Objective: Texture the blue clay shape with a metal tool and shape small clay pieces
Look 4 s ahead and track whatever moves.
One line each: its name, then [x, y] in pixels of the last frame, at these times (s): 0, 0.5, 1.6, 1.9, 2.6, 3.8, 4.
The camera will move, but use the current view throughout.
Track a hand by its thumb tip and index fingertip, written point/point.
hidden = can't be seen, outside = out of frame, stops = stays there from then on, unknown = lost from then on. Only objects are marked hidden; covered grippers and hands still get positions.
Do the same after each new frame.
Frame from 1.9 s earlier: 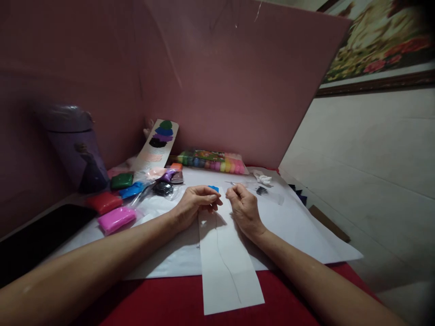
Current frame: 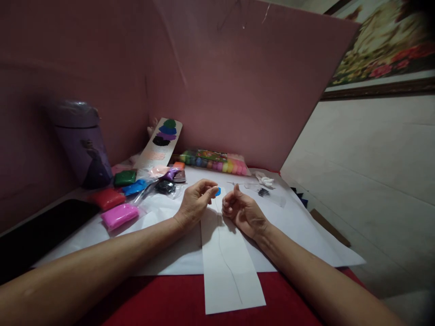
small pale peach clay piece: [215, 192] [217, 191] [214, 190] [219, 196] [214, 194] [223, 199] [223, 197]
left hand: [219, 188]/[218, 188] [220, 189]/[220, 191] [221, 190]/[214, 191] [224, 191]/[222, 190] [224, 197]/[219, 189] [228, 193]/[221, 204] [227, 194]/[221, 202]
right hand: [236, 184]/[229, 199] [235, 184]/[226, 196] [234, 186]/[229, 192] [224, 195]/[222, 197] [227, 194]/[225, 193] [220, 200]/[221, 198] [221, 198]/[221, 198]

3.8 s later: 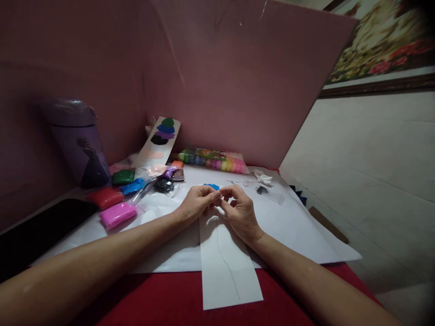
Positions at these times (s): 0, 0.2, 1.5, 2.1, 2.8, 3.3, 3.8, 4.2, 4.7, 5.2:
left hand: [225, 191]/[219, 202] [225, 192]/[219, 200] [222, 193]/[218, 196] [226, 193]/[223, 196] [224, 190]/[221, 195] [224, 190]/[220, 197] [222, 189]/[218, 188] [223, 192]/[218, 192] stops
right hand: [218, 198]/[219, 196] [219, 196]/[219, 196] [222, 192]/[223, 192] [224, 190]/[223, 191] [221, 193]/[221, 193] [220, 194]/[220, 195] [220, 192]/[223, 194] [220, 193]/[223, 194] [219, 195]/[222, 192] [218, 197]/[218, 193]

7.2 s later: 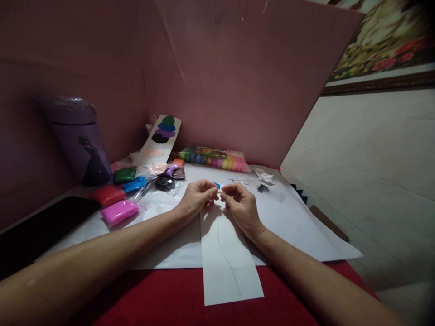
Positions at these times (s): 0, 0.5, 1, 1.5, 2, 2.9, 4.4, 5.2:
left hand: [222, 186]/[218, 189] [224, 192]/[218, 193] [224, 190]/[219, 190] [222, 186]/[218, 185] [217, 179]/[216, 190] [217, 183]/[213, 190] [222, 190]/[218, 189] [221, 184]/[219, 188]

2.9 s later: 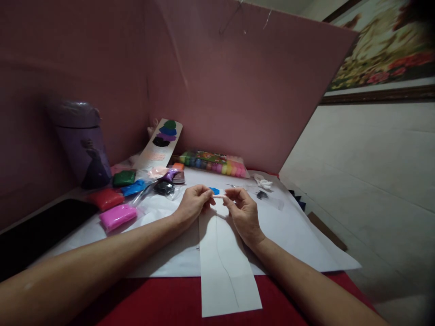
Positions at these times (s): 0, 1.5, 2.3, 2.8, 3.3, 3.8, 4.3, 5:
left hand: [217, 189]/[213, 196] [222, 196]/[218, 195] [221, 190]/[219, 194] [221, 190]/[218, 196] [222, 194]/[219, 199] [220, 188]/[217, 196] [218, 185]/[218, 199] [222, 190]/[218, 204]

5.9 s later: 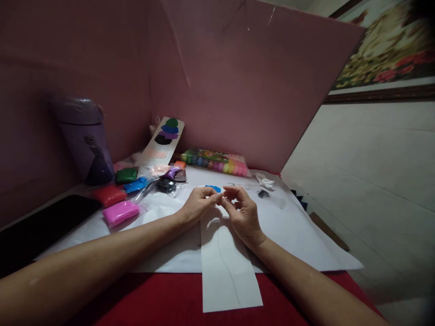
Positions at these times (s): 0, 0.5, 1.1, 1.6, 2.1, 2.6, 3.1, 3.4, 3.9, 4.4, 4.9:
left hand: [225, 192]/[220, 201] [224, 191]/[221, 199] [224, 193]/[222, 199] [224, 194]/[222, 201] [225, 196]/[222, 201] [225, 194]/[223, 197] [224, 195]/[221, 196] [223, 191]/[221, 196] [221, 188]/[220, 191] [219, 186]/[218, 187] [223, 191]/[222, 192]

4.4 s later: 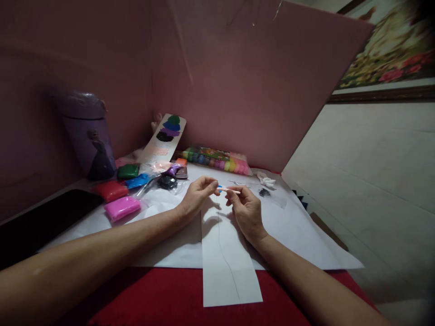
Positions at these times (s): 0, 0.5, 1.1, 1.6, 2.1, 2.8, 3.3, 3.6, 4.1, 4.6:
left hand: [220, 183]/[219, 184] [225, 188]/[223, 189] [224, 190]/[220, 194] [226, 193]/[222, 191] [227, 193]/[224, 193] [225, 192]/[226, 194] [225, 190]/[222, 196] stops

